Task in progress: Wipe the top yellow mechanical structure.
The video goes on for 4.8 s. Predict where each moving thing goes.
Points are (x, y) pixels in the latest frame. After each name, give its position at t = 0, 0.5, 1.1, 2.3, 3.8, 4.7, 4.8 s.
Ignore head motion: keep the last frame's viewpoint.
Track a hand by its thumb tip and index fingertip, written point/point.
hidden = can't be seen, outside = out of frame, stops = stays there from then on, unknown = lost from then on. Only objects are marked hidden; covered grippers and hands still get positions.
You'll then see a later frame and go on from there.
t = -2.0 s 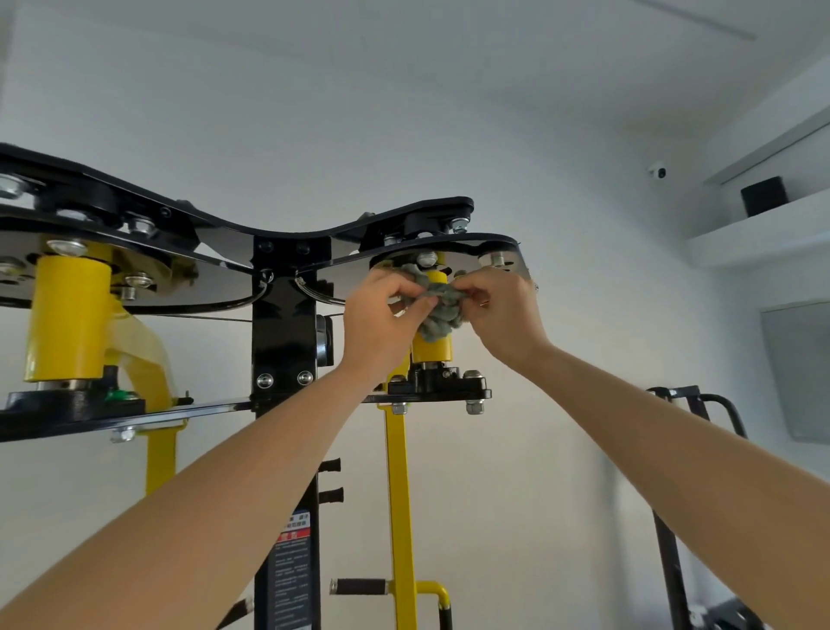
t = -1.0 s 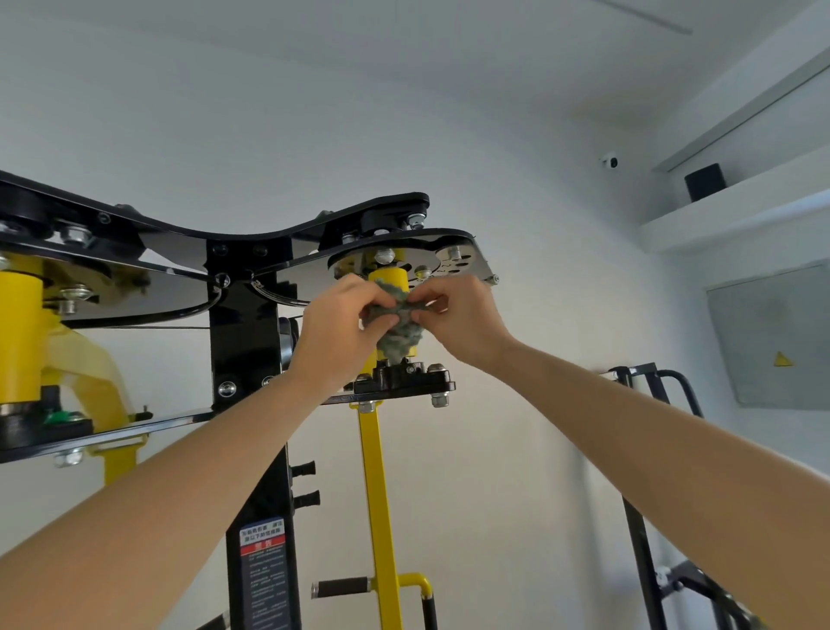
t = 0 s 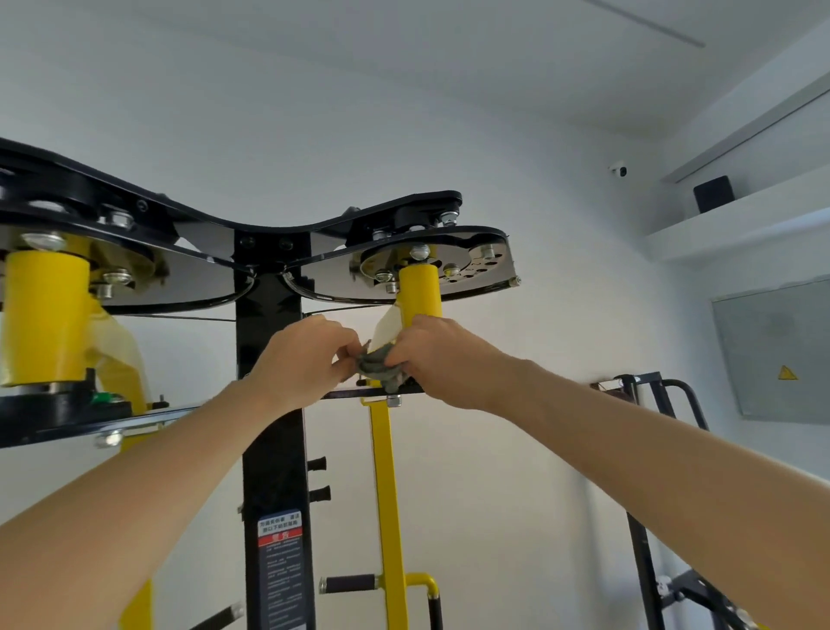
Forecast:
gray-green striped cleaning cloth: (379, 365) (289, 381) (273, 392) (273, 397) (347, 395) (226, 275) (214, 214)
left hand: (358, 351)/(361, 356) (229, 377)/(247, 384) (255, 388)/(277, 392) (171, 427)/(136, 413) (170, 429)/(154, 409) (194, 256)/(216, 252) (162, 193)/(194, 197)
right hand: (405, 368)/(394, 373) (320, 371)/(317, 382) (298, 378)/(280, 386) (274, 383)/(270, 385) (345, 374)/(346, 388) (242, 247)/(230, 243) (233, 197)/(222, 188)

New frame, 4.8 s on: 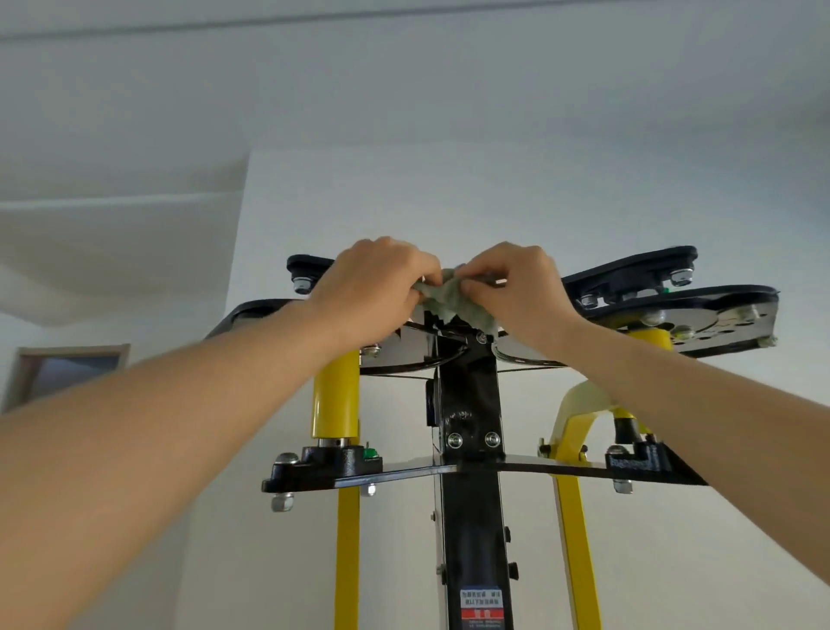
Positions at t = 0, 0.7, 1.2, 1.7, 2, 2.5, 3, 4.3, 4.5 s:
gray-green striped cleaning cloth: (453, 299) (466, 342) (439, 342) (511, 335) (503, 346) (597, 322) (485, 374) (437, 359) (421, 351)
left hand: (418, 287)/(439, 287) (397, 325)/(405, 320) (390, 327)/(396, 318) (387, 322)/(377, 326) (394, 320)/(370, 326) (393, 320)/(370, 327) (384, 321)/(365, 331) (391, 312)/(386, 312) (390, 314)/(382, 316)
right hand: (466, 283)/(459, 276) (454, 328)/(449, 340) (430, 336)/(420, 332) (526, 313)/(541, 322) (525, 329)/(514, 329) (616, 303)/(608, 306) (497, 361)/(475, 365) (481, 367)/(449, 355) (447, 360)/(425, 348)

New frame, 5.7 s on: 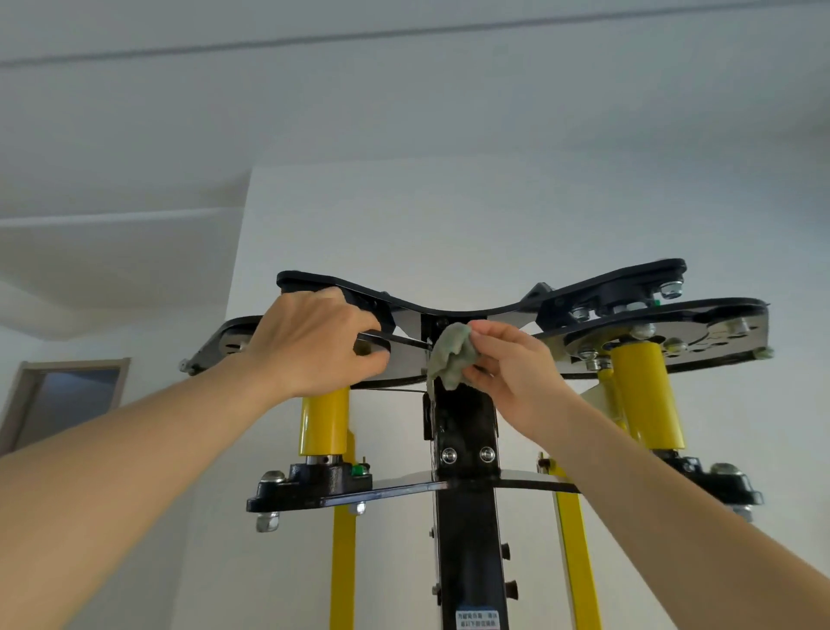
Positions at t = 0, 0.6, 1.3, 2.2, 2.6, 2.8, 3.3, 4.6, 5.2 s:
gray-green striped cleaning cloth: (453, 353) (385, 286) (344, 294) (469, 318) (533, 299) (571, 282) (630, 279) (438, 322) (477, 355)
left hand: (393, 337)/(395, 313) (328, 244)/(336, 243) (319, 239)/(327, 243) (442, 309)/(448, 305) (518, 302)/(523, 303) (551, 292)/(558, 290) (616, 271)/(606, 271) (416, 319)/(407, 309) (452, 340)/(453, 337)
right hand: (470, 339)/(464, 330) (416, 271)/(418, 260) (356, 294)/(347, 280) (486, 308)/(470, 300) (549, 283)/(544, 284) (592, 269)/(584, 269) (632, 264)/(631, 261) (437, 319)/(434, 314) (490, 343)/(480, 340)

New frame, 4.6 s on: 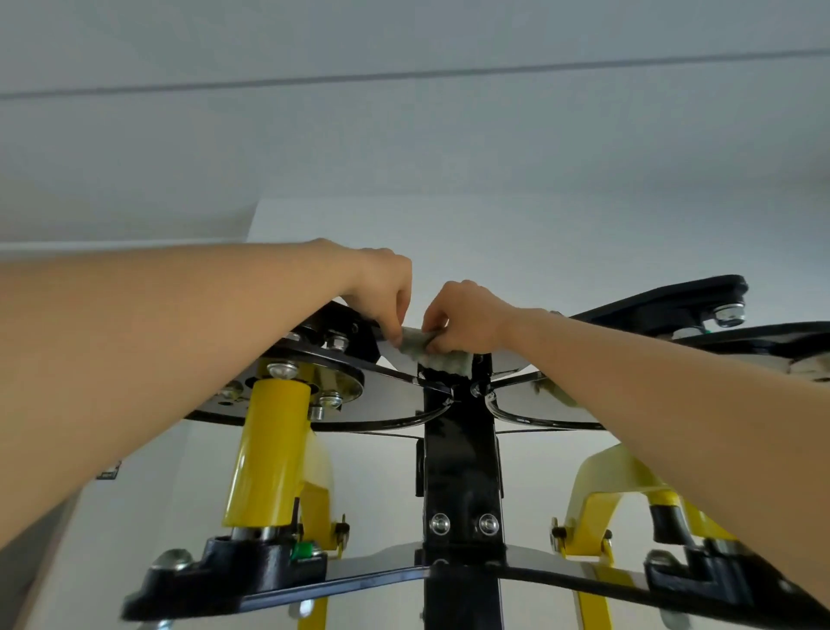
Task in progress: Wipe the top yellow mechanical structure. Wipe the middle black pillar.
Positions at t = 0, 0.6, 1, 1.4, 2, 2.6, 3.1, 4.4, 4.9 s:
gray-green striped cleaning cloth: (431, 351) (475, 391) (465, 582) (437, 547) (547, 551) (508, 606) outside outside outside
left hand: (403, 345)/(393, 333) (442, 370)/(445, 366) (400, 555)/(404, 552) (368, 536)/(366, 554) (510, 549)/(510, 561) (427, 586)/(442, 575) outside outside outside
right hand: (429, 347)/(426, 341) (493, 377)/(480, 373) (465, 546)/(457, 551) (425, 539)/(448, 574) (555, 549)/(540, 552) (527, 594)/(485, 562) outside outside outside

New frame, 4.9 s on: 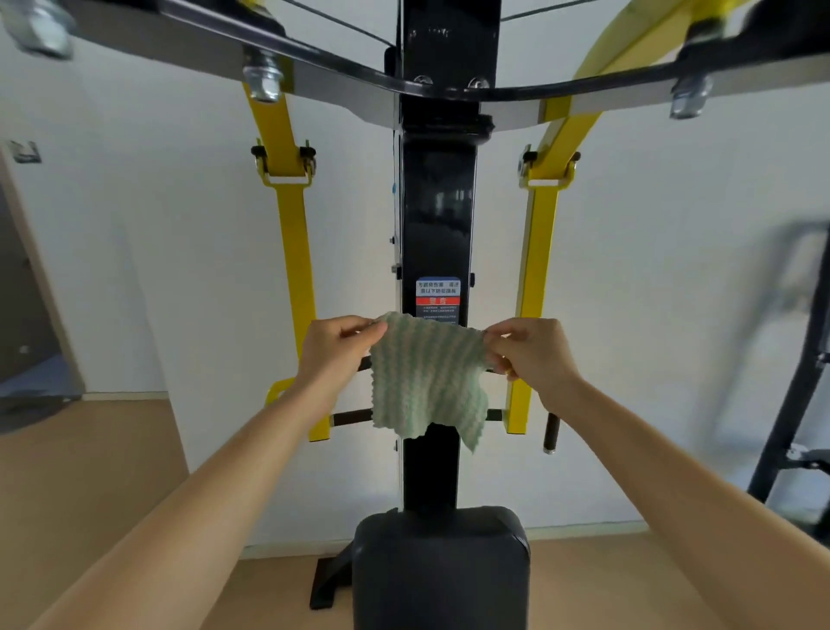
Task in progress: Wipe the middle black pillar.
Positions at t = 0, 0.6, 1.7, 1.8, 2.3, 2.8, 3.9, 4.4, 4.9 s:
gray-green striped cleaning cloth: (429, 377) (438, 273) (437, 214) (436, 229) (435, 328) (432, 424) (436, 430) (436, 337) (437, 248)
left hand: (382, 321)/(384, 331) (421, 245)/(397, 229) (426, 171)/(414, 193) (424, 191)/(410, 199) (424, 307)/(403, 287) (424, 407)/(406, 388) (426, 405)/(412, 391) (425, 295)/(411, 281) (427, 202)/(413, 199)
right hand: (492, 340)/(485, 337) (458, 261)/(478, 231) (441, 188)/(471, 150) (441, 205)/(476, 167) (441, 315)/(471, 278) (439, 414)/(466, 376) (449, 405)/(449, 384) (453, 301)/(456, 280) (457, 208)/(461, 215)

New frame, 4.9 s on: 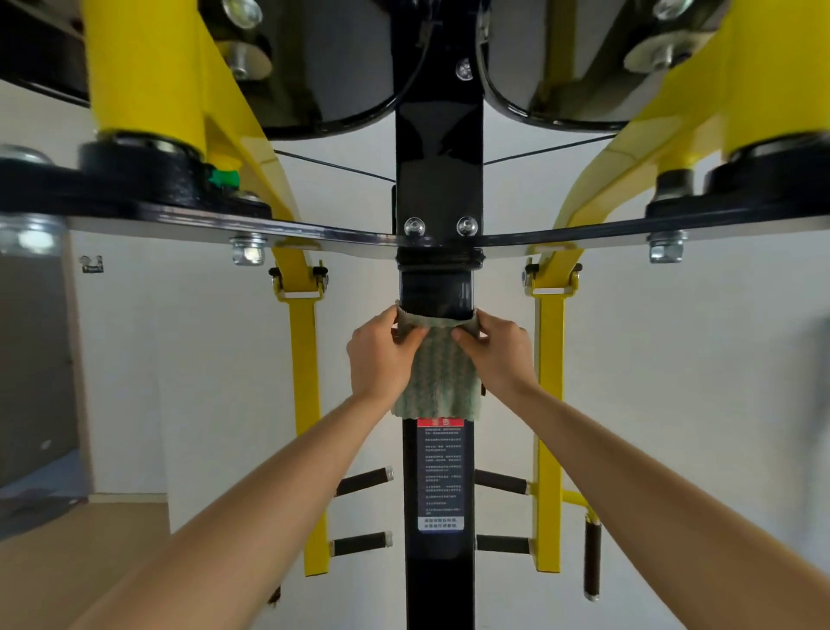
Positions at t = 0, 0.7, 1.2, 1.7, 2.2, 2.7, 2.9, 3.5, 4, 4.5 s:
gray-green striped cleaning cloth: (437, 366) (412, 389) (448, 283) (370, 266) (307, 263) (427, 271) (471, 269) (476, 268) (697, 325) (629, 272)
left hand: (425, 322)/(412, 318) (418, 349)/(415, 340) (374, 348)/(388, 312) (214, 286)/(220, 187) (179, 283)/(193, 177) (225, 288)/(196, 180) (238, 289)/(195, 183) (235, 274)/(197, 185) (441, 310)/(420, 221) (474, 316)/(440, 238)
right hand: (456, 327)/(461, 333) (422, 375)/(404, 368) (490, 291)/(458, 280) (457, 268)/(392, 250) (390, 264)/(316, 243) (505, 285)/(448, 264) (548, 280)/(500, 247) (554, 277)/(507, 243) (828, 333)/(747, 296) (775, 272)/(678, 231)

